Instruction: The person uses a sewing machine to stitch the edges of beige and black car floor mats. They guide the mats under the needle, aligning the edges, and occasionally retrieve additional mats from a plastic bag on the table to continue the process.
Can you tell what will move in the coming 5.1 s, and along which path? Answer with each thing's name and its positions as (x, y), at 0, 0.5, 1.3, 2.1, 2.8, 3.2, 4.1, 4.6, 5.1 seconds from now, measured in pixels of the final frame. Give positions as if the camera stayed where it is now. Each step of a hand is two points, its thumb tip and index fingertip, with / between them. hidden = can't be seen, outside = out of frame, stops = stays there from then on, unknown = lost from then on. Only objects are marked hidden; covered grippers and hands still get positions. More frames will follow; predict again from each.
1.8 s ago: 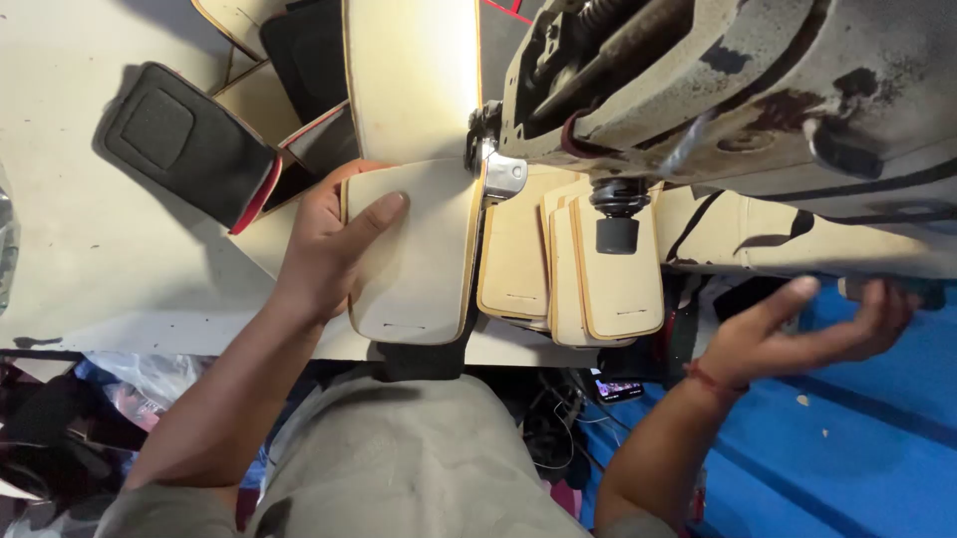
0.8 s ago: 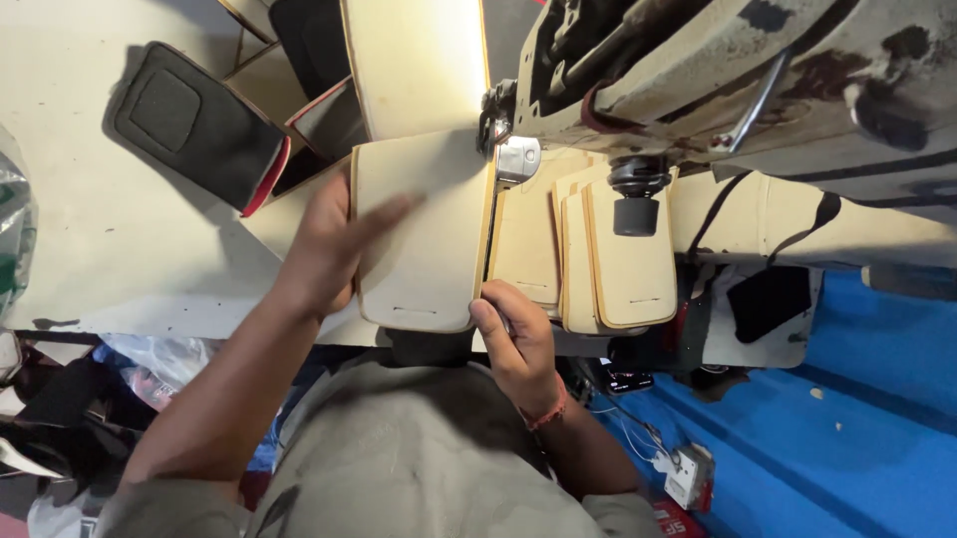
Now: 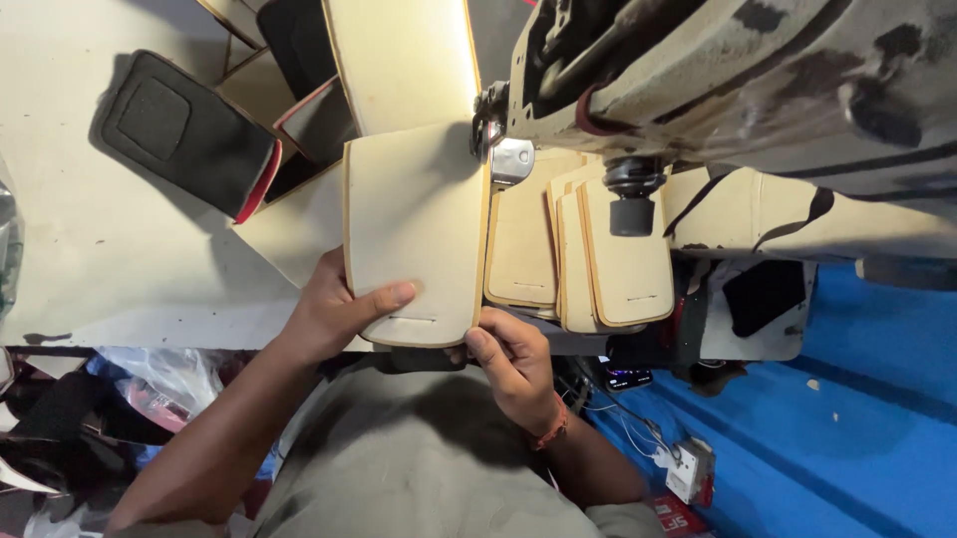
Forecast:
beige mat with black backing: (416, 235) (416, 196) (413, 119) (390, 116) (381, 166) (372, 163) (360, 119) (349, 149) (385, 187)
left hand: (407, 290)/(410, 255) (410, 254)/(411, 211) (412, 157)/(418, 121) (397, 128)/(388, 102) (405, 203)/(409, 188) (436, 198)/(429, 181) (434, 141)/(440, 143) (406, 177)/(453, 209) (434, 197)/(490, 234)
right hand: (473, 336)/(454, 336) (477, 301)/(457, 302) (486, 214)/(467, 230) (443, 263)/(436, 251) (431, 314)/(424, 304) (426, 316)/(420, 302) (427, 312)/(423, 297) (427, 317)/(422, 301) (427, 320)/(432, 278)

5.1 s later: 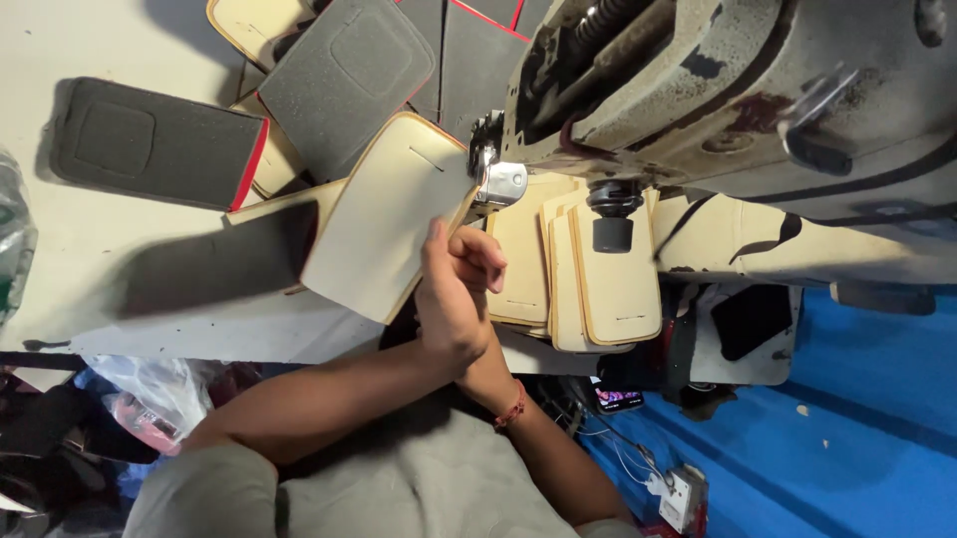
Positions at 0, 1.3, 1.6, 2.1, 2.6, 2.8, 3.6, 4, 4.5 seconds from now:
beige mat with black backing: (389, 217) (419, 250) (421, 246) (422, 242) (419, 223) (418, 207) (418, 151) (411, 122) (411, 98)
left hand: (434, 227)/(487, 261) (412, 222)/(404, 166) (408, 215)/(408, 170) (419, 254)/(420, 198) (417, 255)/(384, 195) (415, 256)/(365, 189) (417, 188)/(366, 120) (406, 160)/(353, 92) (407, 142)/(350, 69)
right hand: (427, 343)/(432, 302) (479, 329)/(456, 312) (470, 329)/(449, 313) (484, 319)/(457, 310) (483, 301)/(462, 304) (483, 287)/(464, 293) (483, 235)/(466, 241) (793, 316)/(819, 308) (780, 302)/(815, 291)

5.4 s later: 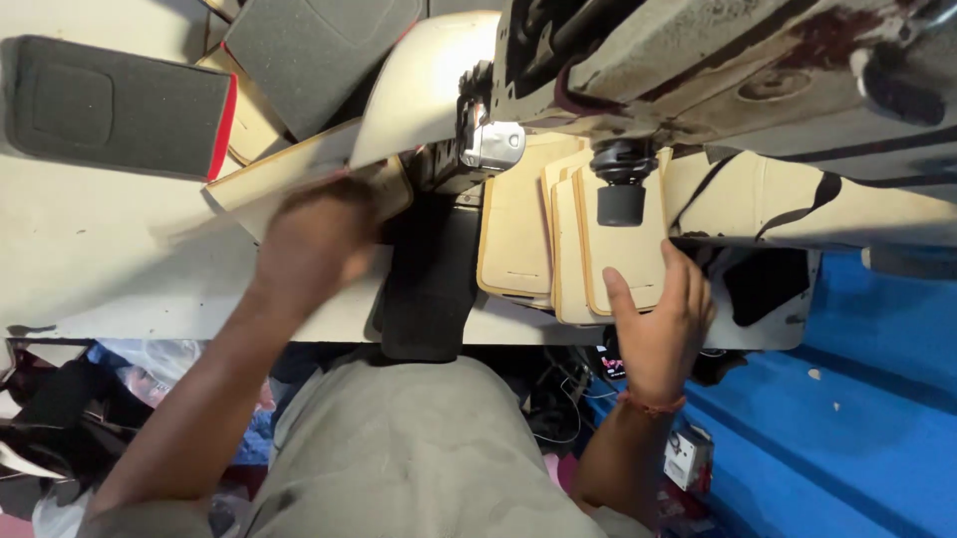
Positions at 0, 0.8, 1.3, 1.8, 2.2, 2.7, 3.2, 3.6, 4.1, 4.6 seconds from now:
beige mat with tan edging: (625, 244) (550, 312) (418, 282) (403, 299) (402, 297) (401, 281) (397, 264) (393, 243) (392, 245) (398, 238)
black mat: (431, 281) (417, 281) (353, 310) hidden hidden hidden hidden hidden hidden hidden
left hand: (378, 236)/(394, 212) (403, 248)/(402, 225) (322, 220)/(404, 215) (377, 255)/(392, 226) (381, 259)/(390, 232) (398, 254)/(390, 231) (397, 219)/(380, 198) (396, 198)/(381, 180) (395, 192)/(378, 178) (382, 212)/(376, 176)
right hand: (608, 276)/(664, 247) (587, 344)/(594, 322) (473, 326)/(496, 281) (464, 338)/(480, 293) (463, 340)/(483, 297) (470, 292)/(462, 281) (467, 272)/(455, 277) (689, 285)/(676, 271) (807, 264)/(887, 252) (458, 310)/(449, 301)

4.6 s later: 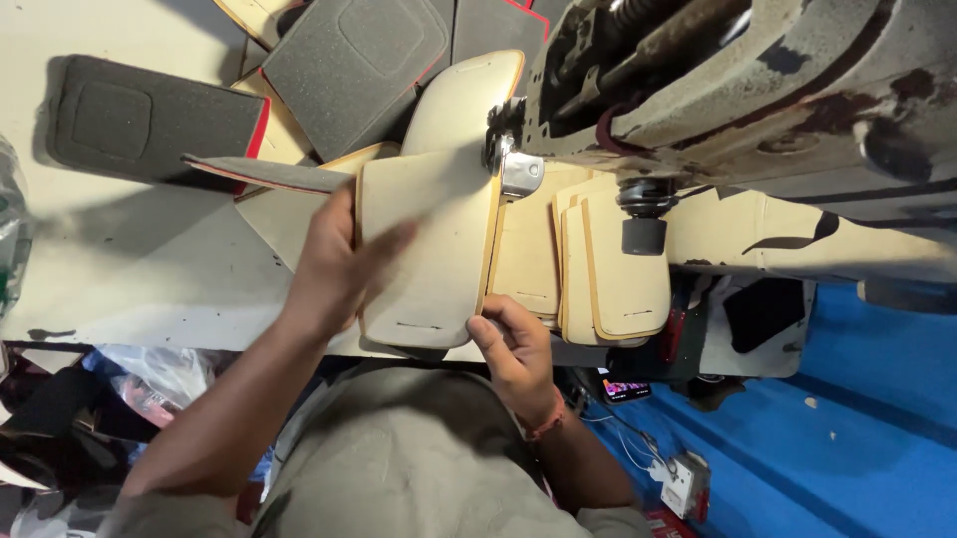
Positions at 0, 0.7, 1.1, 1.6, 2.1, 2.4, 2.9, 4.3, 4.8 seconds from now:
beige mat with tan edging: (428, 250) (429, 246) (428, 225) (432, 182) (430, 121) (426, 96) (411, 70) (394, 175) (397, 152)
left hand: (414, 225)/(407, 191) (416, 277)/(419, 246) (417, 295)/(413, 232) (422, 246)/(419, 197) (425, 191)/(421, 138) (425, 172)/(420, 122) (422, 136)/(410, 94) (456, 211)/(460, 210) (466, 179)/(458, 175)
right hand: (474, 321)/(465, 312) (476, 341)/(458, 338) (478, 322)/(462, 325) (485, 286)/(466, 288) (488, 232)/(474, 245) (493, 212)/(475, 229) (455, 257)/(447, 247) (433, 306)/(425, 298) (432, 305)/(426, 299)

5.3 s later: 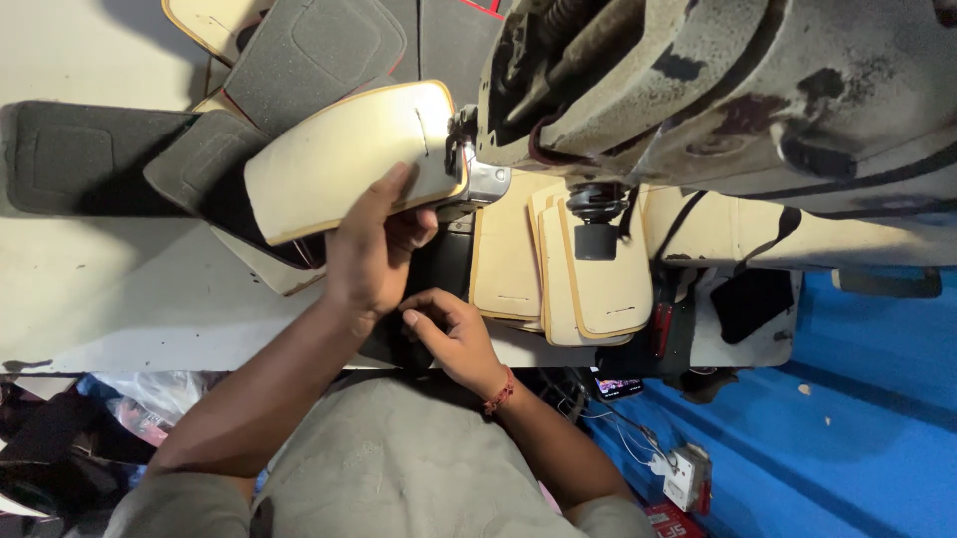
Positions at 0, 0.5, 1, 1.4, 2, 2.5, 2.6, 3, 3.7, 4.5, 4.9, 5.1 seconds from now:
beige mat with black backing: (219, 219) (219, 219) (219, 219) (219, 219) (219, 219) (219, 219) (219, 219) (219, 219) (219, 219) (219, 219) (232, 180) (299, 151)
beige mat with tan edging: (353, 161) (345, 198) (351, 197) (380, 221) (397, 238) (390, 220) (390, 213) (389, 183) (384, 116) (393, 85) (373, 118) (373, 118)
left hand: (394, 170)/(410, 174) (383, 207)/(430, 222) (440, 335)/(438, 303) (354, 216)/(316, 133) (372, 257)/(344, 197) (387, 259)/(342, 184) (392, 259)/(343, 179) (392, 218)/(339, 141) (382, 138)/(327, 63) (390, 106)/(342, 40) (388, 262)/(290, 170) (379, 238)/(286, 113)
right hand: (411, 319)/(405, 313) (417, 329)/(405, 307) (436, 324)/(424, 304) (435, 324)/(411, 298) (456, 325)/(428, 315) (459, 312)/(436, 311) (462, 307)/(437, 304) (462, 280)/(436, 281) (481, 249)/(466, 243) (799, 269)/(835, 260) (773, 264)/(831, 261) (771, 263)/(831, 261)

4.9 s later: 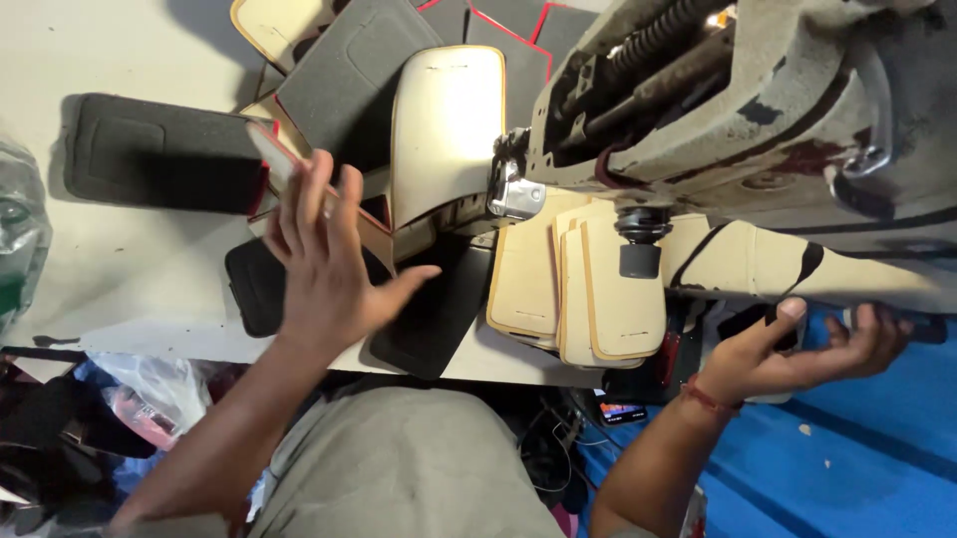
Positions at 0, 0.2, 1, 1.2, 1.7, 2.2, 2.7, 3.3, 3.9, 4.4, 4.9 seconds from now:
beige mat with black backing: (307, 182) (360, 160) (321, 158) stops
beige mat with tan edging: (627, 291) (627, 291) (632, 289) (621, 286) (623, 325) (440, 321) (434, 318) (423, 300) (420, 276) stops
black mat: (435, 309) (435, 309) (435, 309) (435, 310) (428, 310) (378, 329) hidden hidden hidden hidden hidden
left hand: (423, 272)/(348, 177) (412, 248)/(341, 125) (406, 277)/(395, 227) (437, 301)/(417, 250) (407, 295)/(413, 265) (368, 289)/(412, 270) (401, 305)/(420, 280) (397, 275)/(408, 245) (395, 246)/(407, 213) (397, 236)/(410, 207) (406, 314)/(408, 276)
right hand: (796, 304)/(853, 305) (795, 303)/(854, 306) (626, 314)/(674, 296) (600, 309)/(661, 280) (655, 362)/(662, 353) (482, 355)/(489, 338) (479, 356)/(487, 340) (481, 311)/(471, 320) (789, 307)/(839, 308) (538, 340)/(547, 305) (463, 345)/(452, 347)

